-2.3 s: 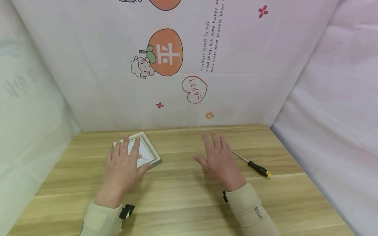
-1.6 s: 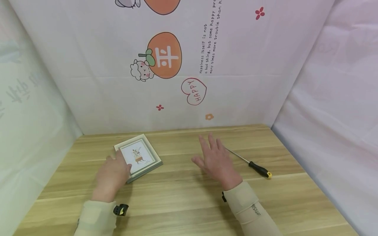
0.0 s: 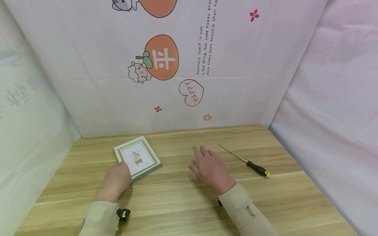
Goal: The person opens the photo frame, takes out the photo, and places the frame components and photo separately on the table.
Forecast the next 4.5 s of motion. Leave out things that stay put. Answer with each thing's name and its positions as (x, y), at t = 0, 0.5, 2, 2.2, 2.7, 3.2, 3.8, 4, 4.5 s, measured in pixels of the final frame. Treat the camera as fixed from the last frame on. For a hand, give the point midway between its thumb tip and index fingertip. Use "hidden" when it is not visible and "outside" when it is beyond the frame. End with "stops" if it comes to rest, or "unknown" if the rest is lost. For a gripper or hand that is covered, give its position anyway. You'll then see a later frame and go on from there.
white photo frame: (138, 158) (142, 159) (156, 163) (158, 163) (164, 166) (167, 166) (169, 166) (170, 166) (173, 167)
left hand: (127, 170) (131, 171) (145, 172) (148, 173) (154, 174) (158, 176) (160, 177) (160, 177) (163, 177)
right hand: (196, 156) (195, 157) (191, 161) (191, 162) (190, 164) (189, 166) (195, 174) (196, 176) (198, 178)

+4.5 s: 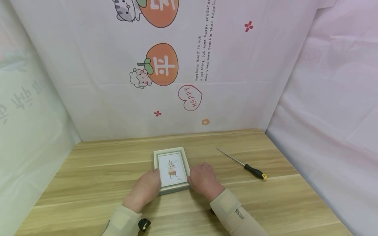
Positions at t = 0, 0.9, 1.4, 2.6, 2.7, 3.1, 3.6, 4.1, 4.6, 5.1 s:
white photo frame: (172, 169) (177, 168) (179, 166) (184, 164) (184, 164) (186, 164) (183, 166) (179, 166) (173, 165) (168, 165)
left hand: (163, 179) (168, 175) (169, 172) (184, 161) (187, 159) (191, 154) (190, 153) (184, 153) (178, 154) (170, 157)
right hand: (197, 180) (201, 179) (202, 172) (200, 160) (200, 159) (198, 159) (192, 161) (185, 164) (177, 172) (173, 174)

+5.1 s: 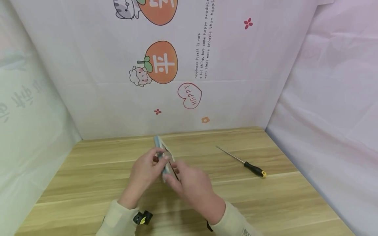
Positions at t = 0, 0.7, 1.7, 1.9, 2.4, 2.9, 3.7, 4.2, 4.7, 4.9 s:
white photo frame: (168, 163) (168, 168) (170, 170) (172, 170) (175, 172) (179, 173) (182, 173) stops
left hand: (170, 155) (160, 160) (161, 169) (161, 170) (164, 175) (169, 177) (178, 180) (180, 184) (177, 180) (177, 180)
right hand: (173, 172) (192, 178) (195, 179) (196, 179) (198, 179) (202, 182) (206, 181) (206, 180) (223, 167) (232, 164)

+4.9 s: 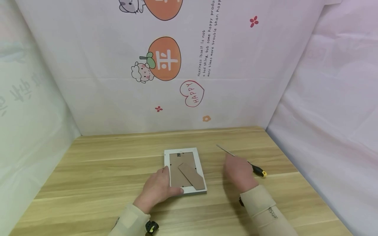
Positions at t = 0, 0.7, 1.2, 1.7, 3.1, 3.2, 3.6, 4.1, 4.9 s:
black-handled screwdriver: (243, 162) (243, 161) (243, 161) (243, 163) (228, 156) (227, 156) (222, 157) (220, 159) (216, 162)
right hand: (233, 164) (246, 164) (250, 167) (251, 169) (236, 161) (234, 160) (229, 160) (225, 161) (218, 165)

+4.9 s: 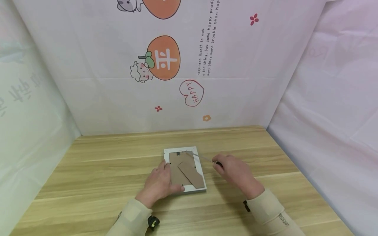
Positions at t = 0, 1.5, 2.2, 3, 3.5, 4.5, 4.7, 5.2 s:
black-handled screwdriver: (216, 162) (210, 165) (210, 163) (212, 158) (212, 161) (214, 156) (214, 155) (215, 152)
right hand: (218, 165) (212, 166) (212, 164) (214, 159) (214, 163) (215, 158) (216, 157) (216, 152)

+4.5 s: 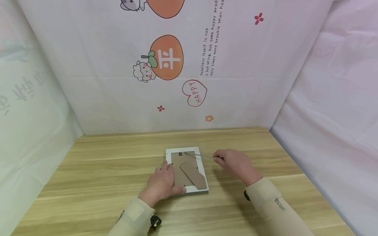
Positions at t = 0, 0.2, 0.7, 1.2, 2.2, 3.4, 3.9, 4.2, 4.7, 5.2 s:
black-handled screwdriver: (216, 157) (216, 156) (218, 152) (218, 156) (219, 157) (220, 152) (217, 158) (217, 158) (216, 152) (216, 146)
right hand: (218, 159) (218, 158) (219, 153) (219, 159) (223, 158) (223, 154) (223, 161) (222, 161) (221, 156) (220, 149)

